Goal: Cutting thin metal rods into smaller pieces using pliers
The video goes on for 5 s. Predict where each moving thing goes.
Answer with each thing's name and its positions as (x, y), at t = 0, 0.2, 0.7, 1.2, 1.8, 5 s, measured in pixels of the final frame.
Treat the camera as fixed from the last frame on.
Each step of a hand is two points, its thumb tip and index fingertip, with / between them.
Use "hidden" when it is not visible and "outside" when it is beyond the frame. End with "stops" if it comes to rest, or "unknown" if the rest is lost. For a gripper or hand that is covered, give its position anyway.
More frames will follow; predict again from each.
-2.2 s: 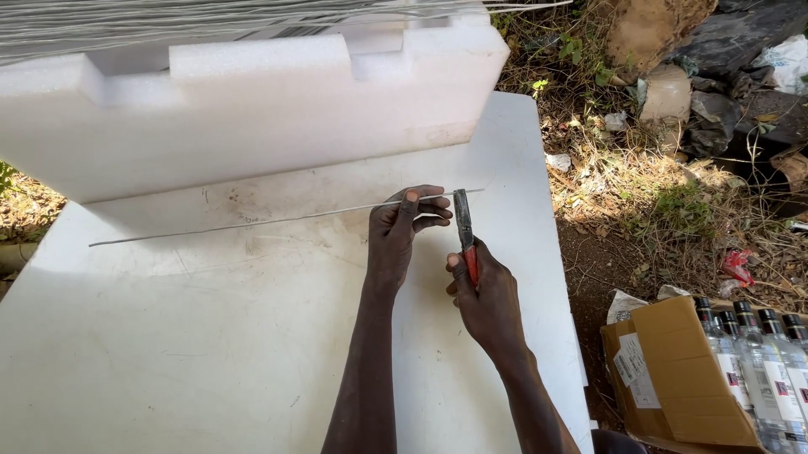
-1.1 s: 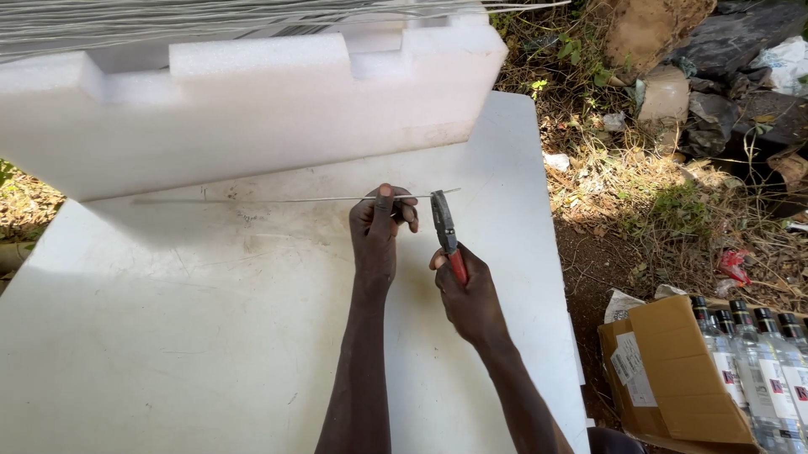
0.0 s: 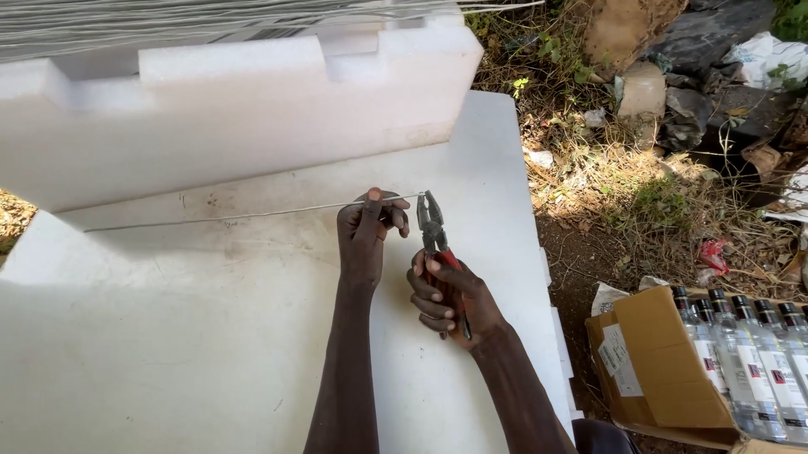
thin metal rod: (259, 214) (265, 223) (287, 217) (262, 234) (255, 246) (262, 223)
red-handled pliers: (439, 253) (452, 250) (470, 253) (545, 250) (475, 237) hidden
left hand: (374, 191)/(408, 205) (385, 193)/(413, 206) (394, 196)/(427, 199) (395, 197)/(405, 191) (363, 193)/(393, 183) (367, 186)/(391, 190)
right hand: (425, 260)/(414, 271) (450, 263)/(456, 253) (459, 251)/(448, 256) (559, 240)/(536, 220) (470, 230)/(447, 217) (547, 412)/(479, 452)

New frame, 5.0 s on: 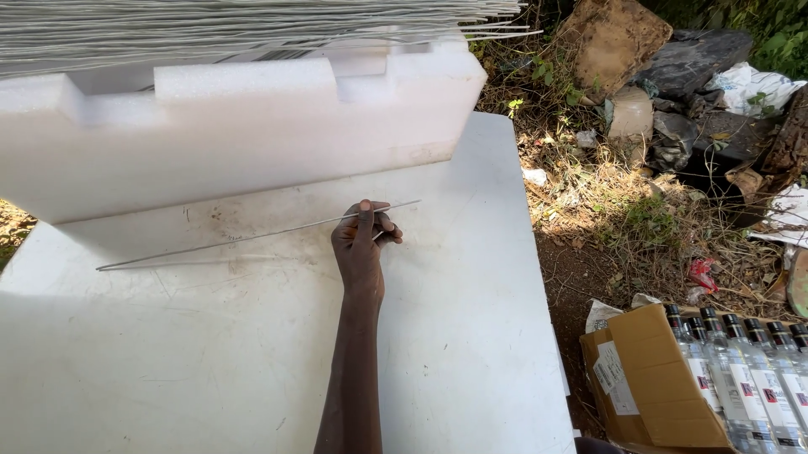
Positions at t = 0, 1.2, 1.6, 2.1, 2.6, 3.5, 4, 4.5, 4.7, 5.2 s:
thin metal rod: (259, 236) (261, 260) (260, 264) (260, 261) (268, 242) (231, 240) (261, 228) (277, 225) (275, 214) (285, 213)
red-handled pliers: hidden (433, 249) (433, 249) (434, 249) (444, 247) (432, 251) (418, 257) (427, 257) (422, 257) (438, 258)
left hand: (364, 200)/(387, 204) (383, 203)/(397, 196) (386, 204)/(401, 196) (390, 204)/(404, 196) (376, 202)/(401, 201) (362, 203)/(384, 211) (349, 203)/(381, 209) (359, 203)/(390, 207) (350, 203)/(379, 204) (352, 202)/(378, 203)
right hand: (549, 427)/outside (420, 256)/(423, 276) (421, 255)/(422, 277) (422, 257)/(419, 277) (432, 254)/(442, 255) (427, 253)/(419, 264) (430, 249)/(396, 267) (439, 249)/(402, 263) (424, 256)/(400, 267) (425, 263)/(416, 267)

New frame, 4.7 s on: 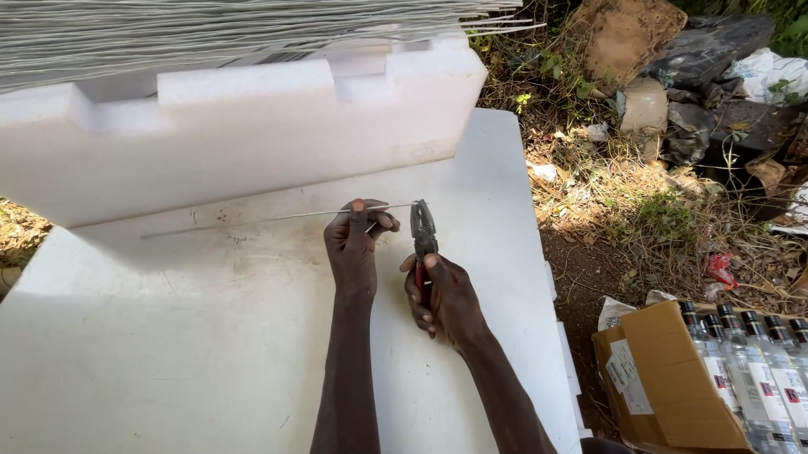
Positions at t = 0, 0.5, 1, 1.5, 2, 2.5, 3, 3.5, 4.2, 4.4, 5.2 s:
thin metal rod: (280, 217) (290, 216) (267, 222) (268, 233) (271, 246) (269, 243) (265, 252) (258, 246) (261, 245) (261, 243) (299, 220)
red-handled pliers: (427, 257) (443, 258) (516, 247) (538, 255) (439, 255) (431, 261) (433, 258) (430, 257) (435, 255) stops
left hand: (354, 204)/(383, 205) (355, 204)/(382, 205) (350, 203)/(375, 208) (355, 203)/(379, 213) (388, 204)/(405, 208) (391, 206)/(408, 208) (393, 207)/(409, 210) (391, 205)/(408, 211) (394, 205)/(410, 210) (396, 205)/(411, 210) (374, 201)/(404, 216)
right hand: (428, 256)/(405, 267) (430, 263)/(421, 267) (498, 246)/(491, 235) (542, 249)/(537, 232) (423, 260)/(418, 259) (420, 264)/(424, 281) (426, 268)/(431, 285) (430, 265)/(430, 276) (426, 268)/(418, 271) stops

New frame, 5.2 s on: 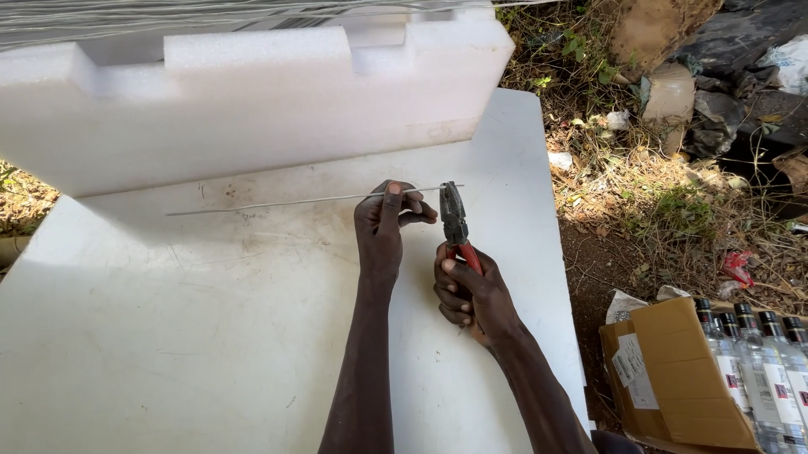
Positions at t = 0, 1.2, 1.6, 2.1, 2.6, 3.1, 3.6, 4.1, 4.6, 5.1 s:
thin metal rod: (316, 199) (280, 210) (320, 194) (290, 208) (297, 216) (304, 191) (335, 193) (323, 186) (345, 197) (355, 194)
red-handled pliers: (460, 243) (467, 240) (456, 251) (464, 241) (468, 241) (458, 247) (508, 234) (572, 291) (581, 306) (561, 289)
left hand: (393, 183)/(424, 200) (395, 189)/(424, 190) (379, 185)/(415, 189) (393, 187)/(420, 188) (400, 190)/(425, 193) (352, 184)/(373, 183) (347, 182)/(373, 183) (369, 185)/(387, 198) (387, 197)/(390, 204) (397, 196)/(403, 207)
right hand: (443, 260)/(436, 263) (456, 252)/(455, 259) (439, 264)/(428, 275) (460, 257)/(459, 256) (464, 260)/(460, 256) (447, 254)/(431, 264) (486, 239)/(477, 241) (582, 278)/(549, 266) (576, 305)/(557, 280) (559, 288)/(542, 268)

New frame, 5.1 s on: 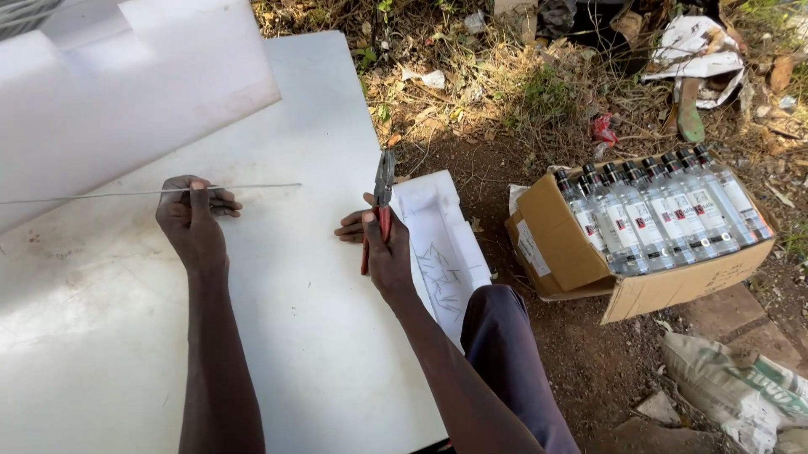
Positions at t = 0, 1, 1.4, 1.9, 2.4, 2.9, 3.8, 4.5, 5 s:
thin metal rod: (141, 193) (254, 281) (261, 282) (266, 270) (272, 266) (276, 300) (280, 312) stops
red-handled pliers: (379, 212) (400, 284) (403, 293) (399, 281) (407, 285) (412, 311) (406, 323) stops
left hand: (193, 180)/(208, 188) (286, 260)/(312, 247) (285, 264)/(315, 253) (299, 254)/(326, 247) (315, 254)/(341, 255) (369, 310)/(373, 295) (355, 285)/(364, 278) (363, 287)/(365, 283) (363, 287)/(365, 283)
right hand: (371, 213)/(363, 199) (387, 293)/(384, 318) (395, 303)/(389, 321) (390, 291)/(396, 321) (394, 295)/(397, 323) (401, 321)/(407, 347) (394, 334)/(408, 356) stops

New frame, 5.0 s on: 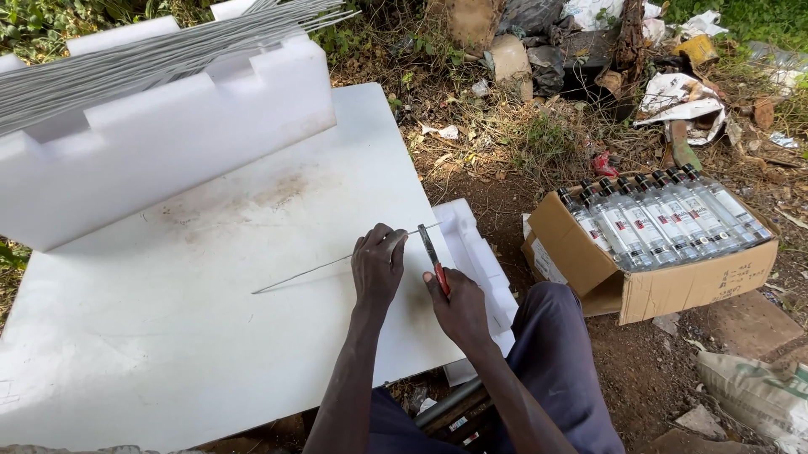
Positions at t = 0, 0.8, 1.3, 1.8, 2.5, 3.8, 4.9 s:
thin metal rod: (346, 257) (330, 264) (348, 268) (352, 271) (342, 272) (355, 262) (346, 273)
red-handled pliers: (436, 265) (424, 269) (449, 253) (449, 254) (499, 249) (451, 268) (435, 279)
right hand: (427, 272)/(440, 296) (437, 254)/(429, 285) (439, 259)/(458, 278) (442, 264)/(459, 273) (489, 247)/(488, 260) (447, 284)/(453, 286) (442, 271)/(444, 296)

